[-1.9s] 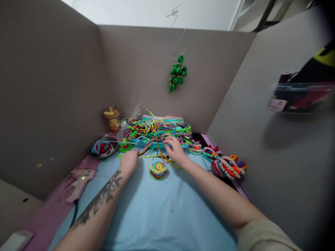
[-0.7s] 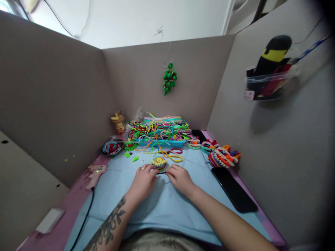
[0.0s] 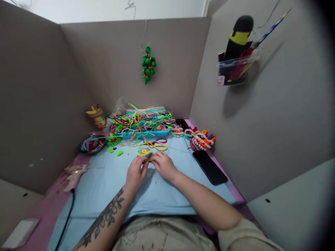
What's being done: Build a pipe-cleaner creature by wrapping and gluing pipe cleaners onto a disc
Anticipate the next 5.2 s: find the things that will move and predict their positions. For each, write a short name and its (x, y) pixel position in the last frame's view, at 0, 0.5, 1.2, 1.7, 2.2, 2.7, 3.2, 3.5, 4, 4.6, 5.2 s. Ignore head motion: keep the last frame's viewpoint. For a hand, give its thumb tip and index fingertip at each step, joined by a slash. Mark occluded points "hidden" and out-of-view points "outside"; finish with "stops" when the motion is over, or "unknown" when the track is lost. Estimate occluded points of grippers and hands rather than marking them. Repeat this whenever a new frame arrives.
right hand: (153, 161)/(151, 163) (147, 162)/(146, 162) (150, 160)/(149, 162) (148, 156)/(150, 160) (150, 163)/(148, 163) (150, 158)/(150, 161) (151, 156)/(151, 156) (149, 161)/(145, 161) (152, 157)/(150, 159) (153, 154)/(152, 151) (153, 158)/(150, 160)

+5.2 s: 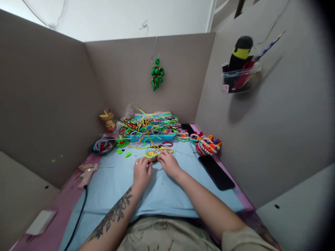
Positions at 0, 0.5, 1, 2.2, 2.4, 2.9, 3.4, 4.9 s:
left hand: (151, 163)/(153, 162) (156, 165)/(157, 168) (152, 164)/(153, 166) (152, 164)/(153, 166) (153, 164)/(154, 163) (154, 164)/(155, 166) (151, 161)/(151, 163) (154, 164)/(154, 168)
right hand: (160, 159)/(157, 161) (157, 157)/(157, 158) (160, 160)/(155, 157) (158, 160)/(154, 158) (157, 160)/(155, 161) (156, 158)/(158, 159) (161, 152)/(159, 151) (160, 158)/(159, 161)

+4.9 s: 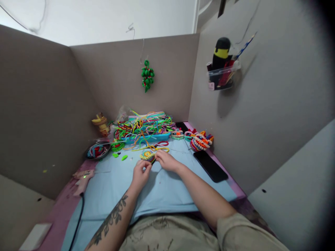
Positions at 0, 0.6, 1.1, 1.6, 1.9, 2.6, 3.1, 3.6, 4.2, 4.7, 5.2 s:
left hand: (150, 165)/(151, 168) (148, 163)/(147, 165) (149, 164)/(149, 166) (149, 164)/(150, 168) (151, 165)/(153, 168) (151, 164)/(149, 159) (150, 162)/(150, 166) (151, 163)/(149, 169) (150, 163)/(148, 168) (149, 162)/(148, 167) (148, 164)/(149, 158)
right hand: (157, 158)/(155, 161) (152, 159)/(151, 157) (152, 159)/(150, 158) (151, 157)/(153, 160) (151, 159)/(153, 161) (154, 157)/(154, 159) (152, 161)/(149, 159) (151, 162)/(149, 163) (151, 163)/(149, 164) (151, 163)/(148, 163) (152, 163)/(152, 164)

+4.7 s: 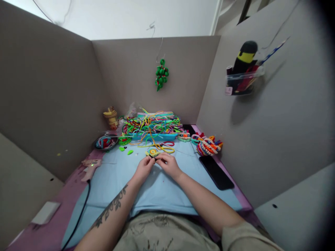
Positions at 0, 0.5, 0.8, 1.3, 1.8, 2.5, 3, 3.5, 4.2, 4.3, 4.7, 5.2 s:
left hand: (155, 159)/(153, 164) (154, 161)/(155, 155) (154, 162)/(155, 162) (154, 161)/(155, 162) (157, 163)/(157, 159) (155, 162)/(156, 160) (155, 162)/(156, 161) (154, 161)/(155, 159) (152, 160)/(154, 160) (152, 160)/(153, 160) (155, 162)/(157, 161) (154, 164)/(156, 162)
right hand: (157, 160)/(155, 159) (158, 160)/(157, 162) (157, 160)/(158, 162) (156, 160)/(158, 161) (157, 159)/(159, 162) (157, 158)/(158, 160) (157, 160)/(156, 161) (159, 158)/(157, 157) (161, 153)/(159, 156) (160, 154)/(158, 156) (158, 158)/(158, 161) (157, 163)/(155, 162)

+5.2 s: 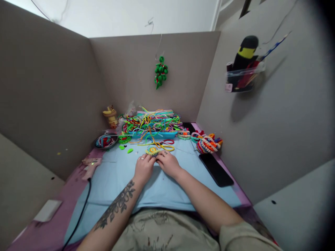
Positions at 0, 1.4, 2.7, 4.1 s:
right hand: (157, 161)/(155, 161) (159, 157)/(157, 158) stops

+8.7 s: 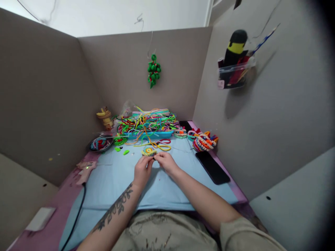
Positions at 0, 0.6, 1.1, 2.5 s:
left hand: (153, 161)/(154, 159) (150, 158)/(152, 157) (149, 159)/(150, 161) (125, 149)/(123, 148)

